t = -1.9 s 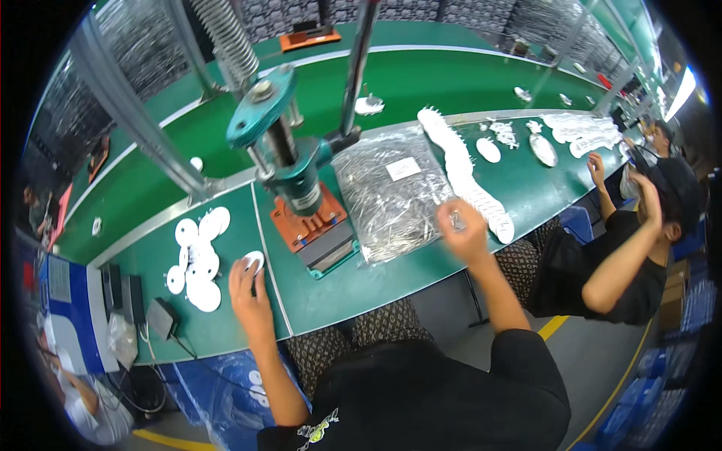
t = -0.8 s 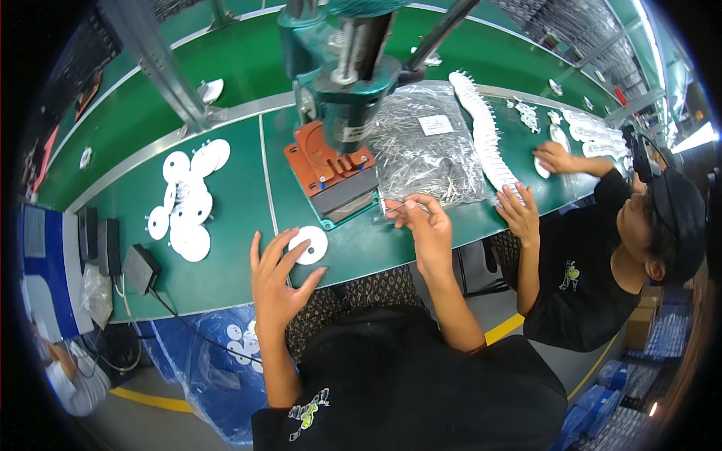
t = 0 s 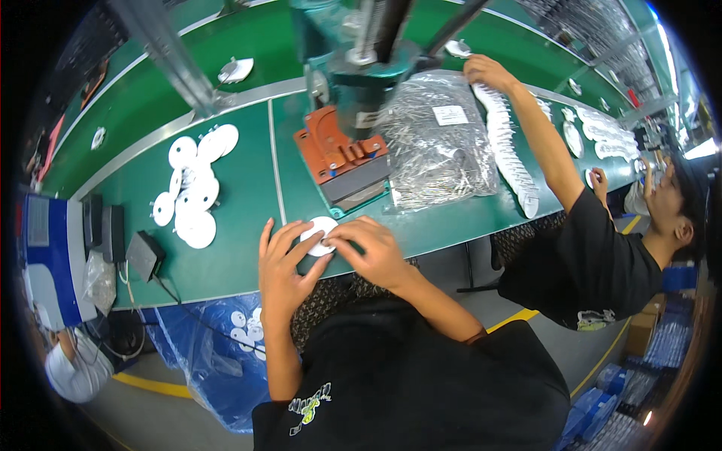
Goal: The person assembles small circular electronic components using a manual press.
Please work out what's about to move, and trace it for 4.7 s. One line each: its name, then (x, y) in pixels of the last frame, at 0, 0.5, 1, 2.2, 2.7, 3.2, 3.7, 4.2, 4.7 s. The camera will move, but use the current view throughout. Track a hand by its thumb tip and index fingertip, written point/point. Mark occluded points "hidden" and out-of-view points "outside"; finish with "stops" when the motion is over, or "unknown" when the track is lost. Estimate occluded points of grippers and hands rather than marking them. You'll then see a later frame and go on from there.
white plastic disc: (320, 236) (321, 224) (338, 130) (355, 215) (480, 91) (490, 96) stops
white plastic disc: (197, 229) (197, 229) (197, 229) (197, 229) (197, 229) (206, 223) (209, 242) (330, 250) (346, 243)
thin metal pin: hidden hidden hidden hidden hidden hidden hidden (417, 194) (361, 240)
left hand: (324, 257)/(320, 237) (330, 244)/(325, 228) (346, 171)/(328, 143) (318, 230)/(325, 205) (267, 232)/(271, 222) (216, 225)/(199, 204) (215, 236)/(192, 219) (336, 255)/(317, 224) (357, 253)/(333, 209)
right hand: (333, 245)/(333, 235) (361, 248)/(362, 222) (408, 148)/(477, 96) (363, 232)/(377, 204) (470, 97)/(487, 95) (419, 193)/(423, 190) (417, 192)/(417, 183) (431, 188)/(426, 184) (368, 240)/(367, 235)

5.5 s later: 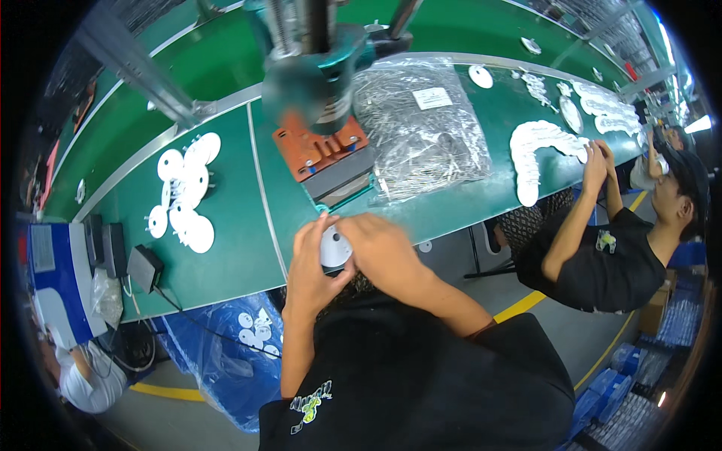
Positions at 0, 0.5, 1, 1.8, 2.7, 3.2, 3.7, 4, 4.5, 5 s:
white plastic disc: (333, 246) (304, 232) (326, 147) (317, 127) (368, 206) (439, 129) (484, 82) (478, 78) stops
white plastic disc: (197, 233) (197, 233) (197, 233) (197, 233) (197, 233) (197, 233) (202, 237) (187, 229) (289, 232) (291, 226)
steel press lever with red knob: (404, 16) (404, 16) (404, 16) (472, 136) outside stops
left hand: (348, 260)/(323, 211) (327, 253)/(308, 224) (321, 177)/(325, 156) (316, 152)/(297, 128) (354, 226)/(353, 206) (303, 231)/(300, 218) (212, 238)/(189, 231) (201, 246)/(190, 238) (270, 223)/(267, 210) (300, 240)/(288, 219)
right hand: (347, 244)/(341, 228) (374, 223)/(374, 214) (366, 225)/(368, 219) (582, 240)/(509, 247) (364, 229)/(367, 196) (432, 151)/(446, 120) (473, 87)/(483, 77) (477, 86)/(495, 74) (399, 185)/(399, 176) (404, 194)/(406, 187)

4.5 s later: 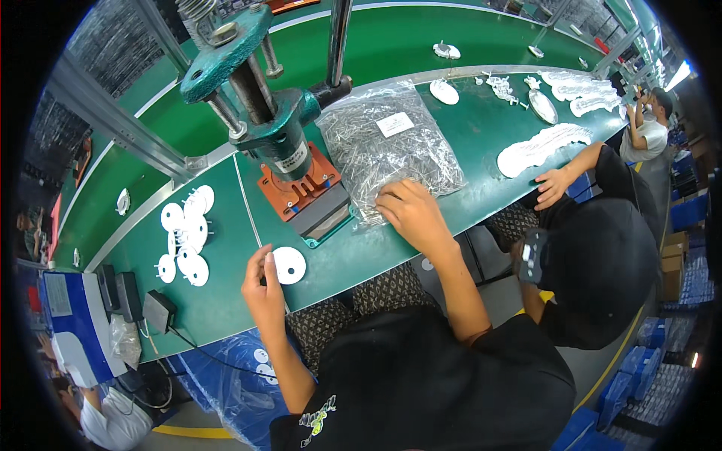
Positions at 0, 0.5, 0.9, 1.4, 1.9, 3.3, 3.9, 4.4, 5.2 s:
white plastic disc: (287, 265) (287, 260) (293, 262) (301, 265) (303, 263) (359, 305) (341, 308) (348, 296) (297, 193)
thin metal pin: hidden (376, 219) (362, 228) (320, 263) hidden hidden hidden hidden hidden
left hand: (269, 259)/(265, 248) (298, 272)/(285, 253) (303, 275)/(291, 256) (315, 280)/(304, 261) (315, 281)/(305, 262) (320, 274)/(317, 269) (344, 310)/(333, 301) (337, 325)/(323, 308) (299, 216)/(299, 201)
right hand: (382, 210)/(381, 202) (385, 218)/(386, 211) (370, 231)/(360, 223) (331, 264)/(324, 259) (320, 276)/(307, 268) (358, 235)/(369, 202) (366, 282)/(366, 273) (353, 289)/(341, 280) (303, 234)/(318, 163)

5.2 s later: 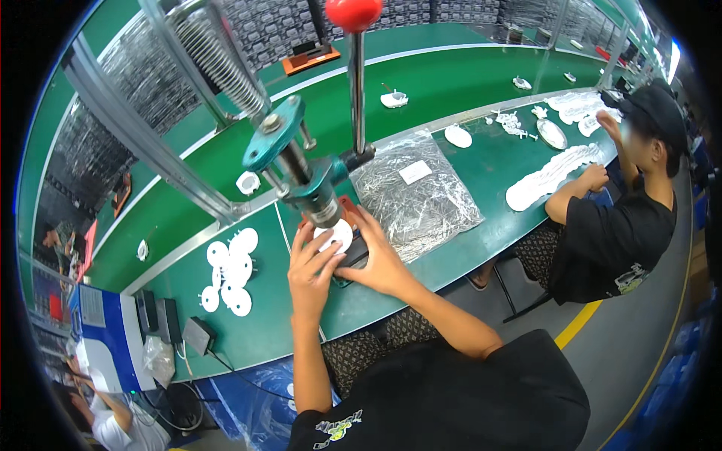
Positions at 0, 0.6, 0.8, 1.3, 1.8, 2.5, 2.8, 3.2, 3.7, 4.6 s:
white plastic disc: (334, 236) (328, 225) (326, 223) (339, 259) (335, 262) (343, 265) (338, 260) (348, 313) (463, 180) (466, 139)
steel press lever with red knob: (358, 88) (358, 88) (355, 103) (398, 158) (417, 263) (423, 265) (417, 161) (371, 132) stops
left hand: (336, 256)/(336, 242) (350, 244)/(320, 210) (351, 243)/(316, 206) (366, 272)/(329, 247) (366, 272)/(324, 244) (351, 280)/(325, 255) (346, 272)/(321, 247) (365, 314)/(346, 301) (341, 308)/(343, 299) (248, 296)/(240, 286)
right hand: (339, 272)/(352, 209) (361, 139)/(410, 69) (308, 47)/(309, 62) (433, 101)/(396, 123) (501, 359)/(465, 361) (498, 367)/(464, 369) (565, 57)/(483, 81) (384, 314)/(390, 285) (449, 210)/(473, 175) (470, 194)/(478, 184)

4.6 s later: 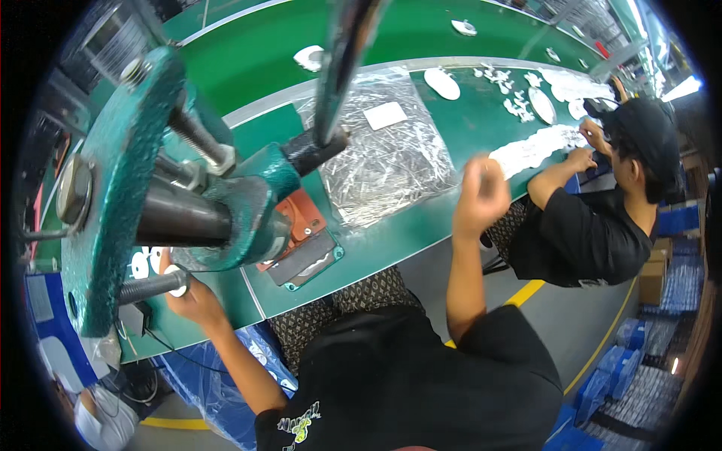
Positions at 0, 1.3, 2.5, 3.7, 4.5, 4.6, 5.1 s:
white plastic disc: (176, 280) (308, 286) (306, 289) (272, 200) (274, 199) (279, 223) (369, 203)
steel press lever with red knob: (342, 62) (342, 62) (342, 62) (342, 62) (391, 188) (317, 14) (317, 14)
thin metal pin: hidden (355, 259) (316, 287) hidden hidden hidden hidden
left hand: (178, 267)/(169, 256) (321, 297)/(316, 286) (327, 301)/(309, 286) (303, 234)/(268, 202) (295, 225)/(264, 195) (293, 241)/(263, 217) (252, 278)/(243, 256)
right hand: (447, 156)/(459, 146) (359, 253)/(362, 244) (324, 287)/(321, 281) (351, 225)/(365, 184) (609, 341)/(578, 297) (606, 306)/(638, 140) (362, 228)/(376, 189)

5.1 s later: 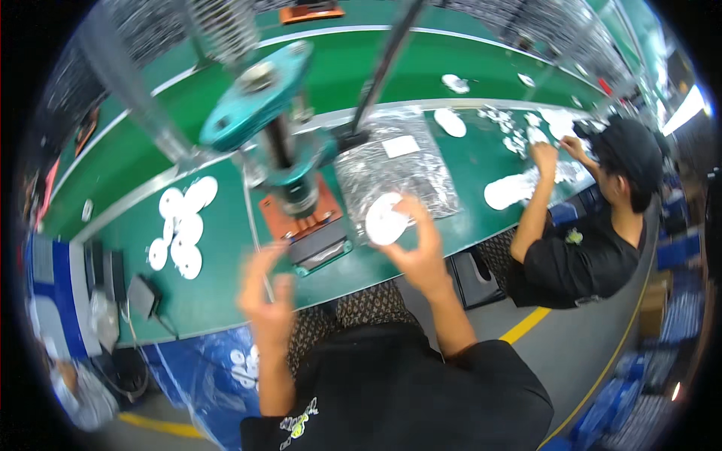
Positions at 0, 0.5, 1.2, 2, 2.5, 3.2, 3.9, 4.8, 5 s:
white plastic disc: (387, 219) (458, 132) stops
white plastic disc: (168, 230) (168, 235) (282, 276) (239, 284) (246, 281) (244, 284) (313, 250) (300, 201) (299, 199)
steel press lever with red knob: (386, 62) (386, 62) (386, 62) (386, 62) (386, 62) (386, 62) (386, 62) (441, 111) (405, 211)
thin metal pin: hidden hidden hidden (348, 246) (255, 311) (240, 285) hidden hidden hidden
left hand: (276, 269)/(269, 250) (169, 229)/(162, 232) (273, 286)/(276, 273) (246, 301)/(239, 291) (256, 298)/(245, 289) (256, 295)/(238, 288) (313, 277)/(311, 262) (321, 232)/(301, 207) (323, 228)/(299, 200)
right hand: (378, 241)/(395, 206) (446, 137)/(460, 131) (389, 231)/(390, 225) (361, 243)/(363, 239) (264, 314)/(249, 308) (247, 286)/(245, 280) (342, 298)/(337, 291) (588, 127)/(541, 75) (541, 303)/(484, 322)

